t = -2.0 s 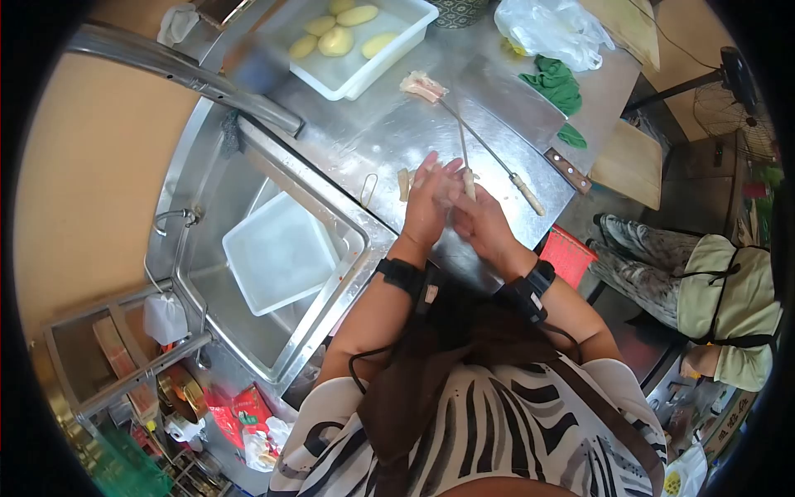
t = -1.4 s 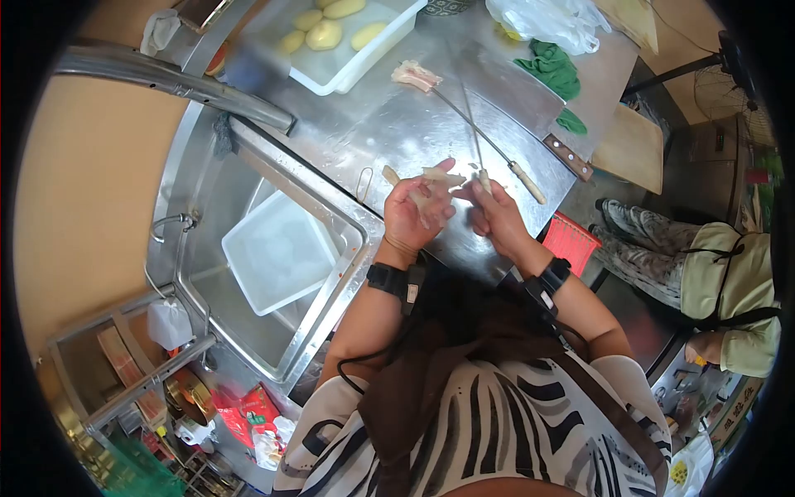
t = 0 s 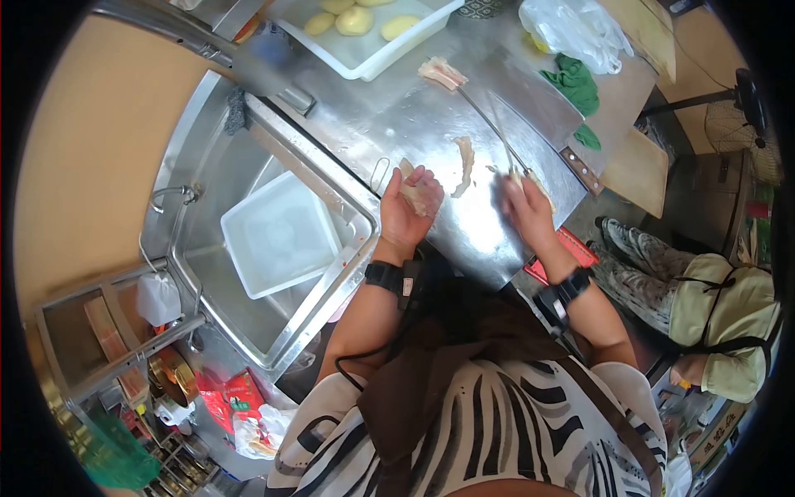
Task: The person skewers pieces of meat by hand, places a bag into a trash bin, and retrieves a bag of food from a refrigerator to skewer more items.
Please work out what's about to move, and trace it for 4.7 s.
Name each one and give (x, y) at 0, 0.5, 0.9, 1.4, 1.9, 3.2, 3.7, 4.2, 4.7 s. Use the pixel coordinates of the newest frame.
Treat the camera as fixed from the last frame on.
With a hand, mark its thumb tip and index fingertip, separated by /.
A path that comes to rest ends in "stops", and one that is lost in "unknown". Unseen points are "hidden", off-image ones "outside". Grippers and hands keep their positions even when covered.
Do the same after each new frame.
metal skewer with wooden handle: (507, 147) (471, 238) (467, 244) (468, 240) (471, 246) (463, 245) (469, 242) (472, 244) (465, 236)
pinkish folded meat slice: (416, 196) (360, 159) (356, 152) (359, 153) (363, 154) (356, 161) (373, 157) (380, 159) (375, 152)
left hand: (397, 170)/(421, 170) (334, 144)/(363, 139) (325, 139)/(352, 135) (324, 141)/(354, 138) (328, 139)/(362, 135) (324, 149)/(348, 149) (348, 140)/(365, 148) (364, 131)/(375, 143) (360, 132)/(371, 130)
right hand: (511, 185)/(502, 182) (542, 308)/(536, 304) (533, 322)/(532, 310) (531, 317)/(533, 303) (529, 320)/(530, 302) (529, 322)/(528, 302) (529, 317)/(528, 298) (528, 315)/(528, 295) (527, 311)/(527, 291)

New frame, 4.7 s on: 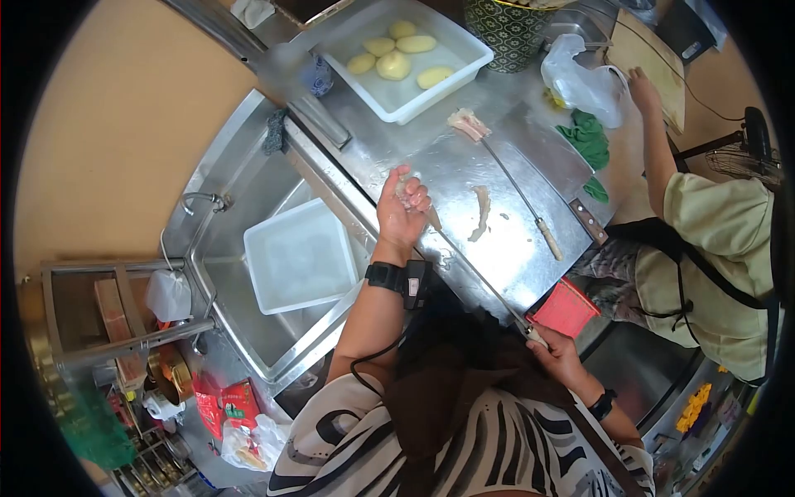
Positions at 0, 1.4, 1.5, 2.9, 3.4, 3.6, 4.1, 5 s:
metal skewer with wooden handle: (478, 273) (472, 269) (472, 270) (473, 264) (470, 258) (470, 256) (474, 255) (544, 229)
pinkish folded meat slice: (406, 190) (412, 187) (413, 187) (420, 187) (425, 191) (427, 192) (439, 204) (522, 179)
left hand: (395, 170)/(405, 170) (400, 167)/(409, 174) (400, 167)/(409, 174) (408, 166)/(418, 175) (412, 170)/(425, 180) (416, 173)/(428, 182) (427, 184)/(440, 194) (486, 226)/(472, 213)
right hand: (529, 344)/(531, 326) (516, 343)/(517, 326) (516, 343)/(517, 326) (514, 330)/(512, 317) (511, 326)/(510, 311) (510, 324)/(509, 310) (511, 321)/(510, 310) (564, 302)/(562, 295)

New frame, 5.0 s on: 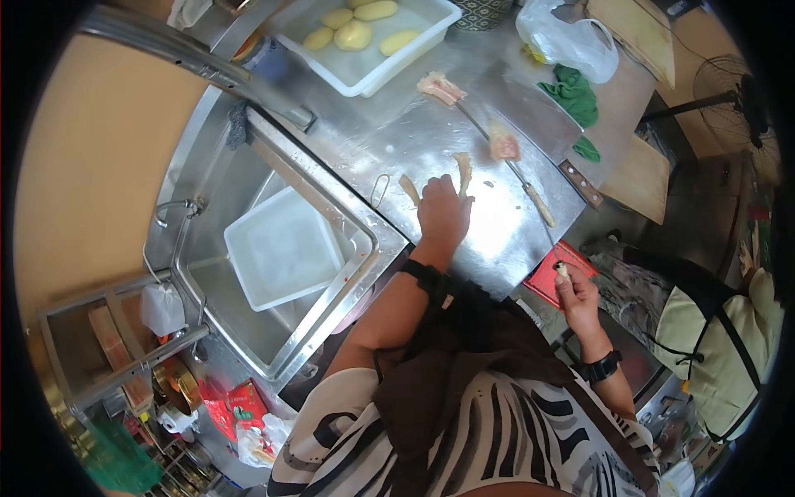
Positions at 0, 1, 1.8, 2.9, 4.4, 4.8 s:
metal skewer with wooden handle: (532, 199) (487, 176) (468, 222) (465, 175) (475, 178) (475, 178)
pinkish folded meat slice: (503, 144) (452, 126) (423, 186) (433, 141) stops
long pale meat strip: (465, 174) (410, 180) (364, 157) (361, 167) (450, 173) (433, 181)
left hand: (468, 199)/(450, 187) (393, 166)/(405, 182) (346, 142)/(367, 129) (346, 151)/(364, 150) (458, 184)/(462, 176) (436, 186)/(447, 184)
right hand: (559, 278)/(556, 270) (527, 256)/(525, 243) (529, 292)/(529, 277) (508, 235)/(511, 221) (460, 188)/(461, 158) (443, 202)/(449, 160)

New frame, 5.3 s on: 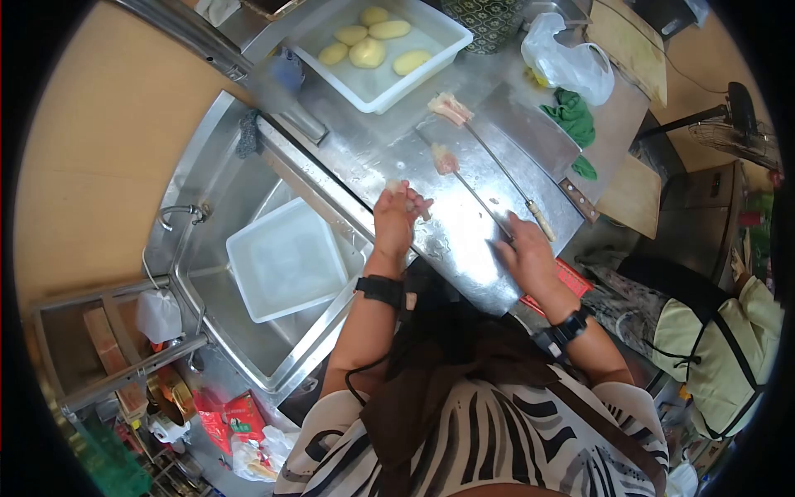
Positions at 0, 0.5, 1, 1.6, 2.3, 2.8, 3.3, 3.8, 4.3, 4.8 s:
metal skewer with wooden handle: (479, 199) (482, 201) (469, 201) (455, 215) (452, 218) (461, 236) (448, 247) (447, 248) (449, 240) (452, 244)
pinkish folded meat slice: (443, 159) (443, 153) (430, 155) (421, 170) (421, 178) (420, 205) (408, 220) (406, 219) (406, 212) (411, 217)
long pale meat strip: (396, 189) (403, 164) (416, 144) (405, 159) (406, 166) (366, 174) (353, 180) (352, 176) (362, 177) (351, 177)
left hand: (404, 186)/(412, 184) (416, 150)/(418, 165) (433, 143)/(432, 148) (423, 159)/(429, 162) (425, 169)/(429, 171) (342, 154)/(368, 159) (325, 161)/(346, 167) (335, 156)/(349, 162) (341, 157)/(353, 153) (329, 157)/(337, 153)
right hand: (501, 246)/(511, 214) (524, 275)/(533, 263) (520, 280)/(524, 262) (502, 282)/(498, 274) (497, 283)/(494, 276) (527, 296)/(522, 289) (517, 311)/(516, 301) (516, 309)/(516, 300) (518, 302)/(518, 294) (523, 303)/(522, 295)

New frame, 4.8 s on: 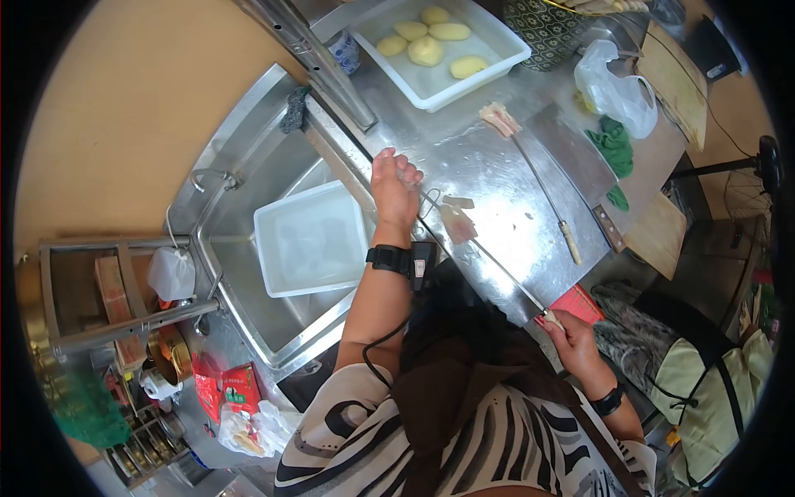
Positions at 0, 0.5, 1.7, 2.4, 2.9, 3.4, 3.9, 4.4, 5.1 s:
metal skewer with wooden handle: (492, 257) (490, 259) (479, 258) (474, 256) (475, 257) (473, 250) (474, 246) (480, 243) (483, 239)
pinkish folded meat slice: (458, 225) (455, 225) (445, 222) (444, 221) (444, 219) (444, 213) (444, 208) (449, 205) (449, 198)
long pale meat strip: (405, 175) (401, 176) (404, 175) (402, 175) (410, 177) (414, 174) (421, 177) (420, 175) (425, 166)
left hand: (386, 152)/(394, 149) (383, 154)/(397, 158) (390, 161)/(404, 164) (391, 161)/(402, 166) (397, 161)/(408, 167) (396, 156)/(414, 164) (403, 157)/(422, 166) (362, 166)/(404, 146) (400, 153)/(427, 143)
right hand: (549, 326)/(548, 318) (548, 328)/(548, 321) (537, 330)/(538, 324) (527, 331)/(529, 321) (521, 330)/(522, 321) (521, 325)/(521, 317) (521, 321)/(522, 314) (526, 318)/(526, 309) (527, 314)/(527, 304)

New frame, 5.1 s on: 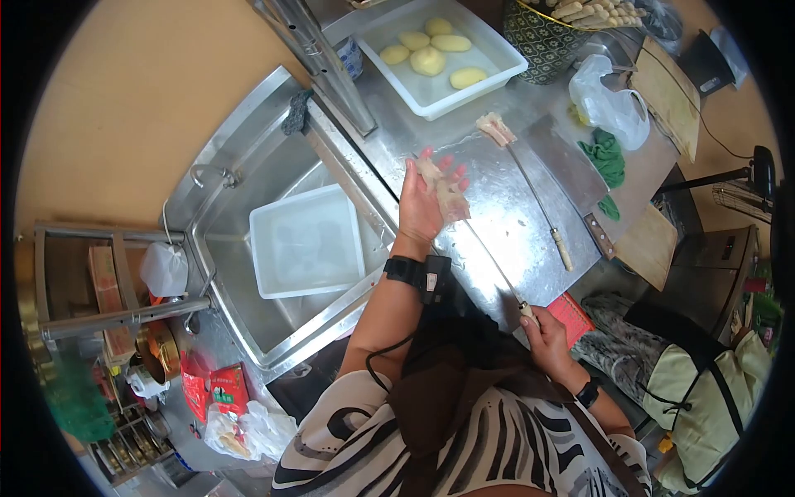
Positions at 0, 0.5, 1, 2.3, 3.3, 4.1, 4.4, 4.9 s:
metal skewer with wooden handle: (483, 246) (484, 241) (482, 243) (480, 243) (510, 187) (524, 219) (447, 267) (286, 336)
pinkish folded meat slice: (453, 205) (456, 200) (454, 202) (454, 210) (478, 149) (489, 169) (395, 223) (254, 323)
long pale meat strip: (431, 174) (436, 169) (435, 172) (434, 181) (462, 133) (458, 148) (357, 203) (232, 319)
short pale meat scrap: hidden hidden hidden hidden (444, 199) (258, 469) (229, 449) hidden
left hand: (408, 160)/(434, 152) (466, 185)/(477, 181) (466, 191)/(475, 190) (419, 159)/(430, 166) (449, 209)/(450, 205) (259, 466)/(261, 459) (239, 447)/(238, 445) (285, 444)/(270, 451)
right hand: (525, 320)/(525, 310) (524, 316)/(522, 311) (521, 315)/(521, 313) (521, 313)/(518, 309) (549, 230)/(548, 216) (555, 270)/(551, 264) (487, 328)/(481, 315) (342, 370)/(335, 365)

